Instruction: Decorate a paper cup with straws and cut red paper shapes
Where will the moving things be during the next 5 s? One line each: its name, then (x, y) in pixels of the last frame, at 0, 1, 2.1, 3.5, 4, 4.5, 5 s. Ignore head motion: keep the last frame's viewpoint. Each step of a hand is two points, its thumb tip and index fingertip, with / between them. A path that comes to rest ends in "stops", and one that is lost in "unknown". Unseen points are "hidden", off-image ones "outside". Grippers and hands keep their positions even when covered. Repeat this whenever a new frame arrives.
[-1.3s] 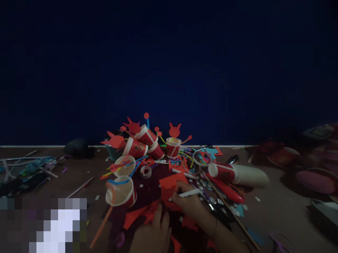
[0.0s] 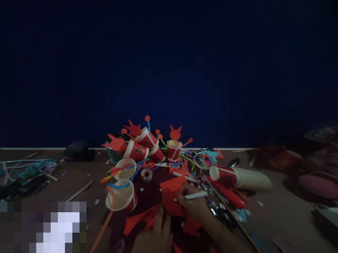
white marker pen: (192, 196) (193, 196) (190, 196) (186, 199) stops
right hand: (178, 193)/(183, 198) (180, 192)/(184, 196) (177, 194)/(182, 199) (172, 196)/(177, 201) stops

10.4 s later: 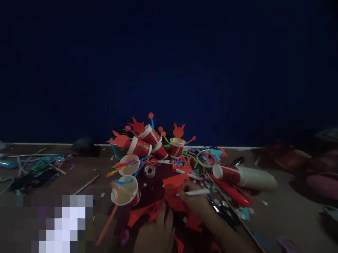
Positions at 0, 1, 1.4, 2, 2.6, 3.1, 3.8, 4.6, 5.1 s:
left hand: (167, 227)/(170, 210) (164, 220)/(169, 205) stops

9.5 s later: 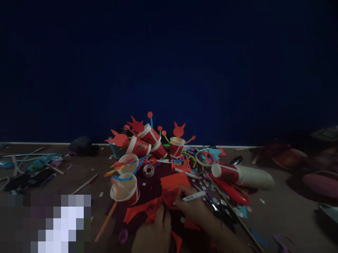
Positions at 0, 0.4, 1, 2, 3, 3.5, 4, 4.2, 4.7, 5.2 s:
white marker pen: (191, 197) (191, 197) (191, 197) (190, 183) stops
right hand: (178, 199)/(181, 201) (177, 197)/(181, 200) (177, 198)/(181, 201) (176, 182)/(182, 189) (177, 182)/(181, 187) (178, 183)/(181, 187) (179, 182)/(180, 185) (181, 181)/(183, 186) (178, 185)/(183, 190) (180, 183)/(185, 189)

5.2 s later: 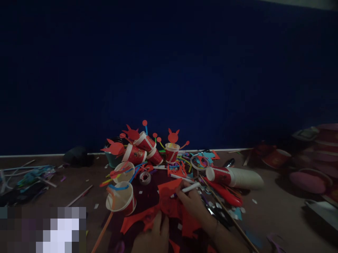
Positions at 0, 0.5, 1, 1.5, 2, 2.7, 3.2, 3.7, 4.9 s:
left hand: (160, 231)/(166, 217) (160, 232)/(165, 217) (163, 229)/(166, 215) (162, 228)/(167, 214) (161, 231)/(166, 217) (161, 232)/(165, 218) (160, 232)/(166, 218) (159, 233)/(166, 219) (164, 239)/(169, 228)
right hand: (176, 189)/(181, 194) (177, 188)/(181, 193) (178, 187)/(181, 193) (179, 189)/(181, 193) (172, 192)/(176, 195) (170, 192)/(174, 195) (170, 192)/(174, 196) (169, 193)/(173, 196) (178, 184)/(181, 193)

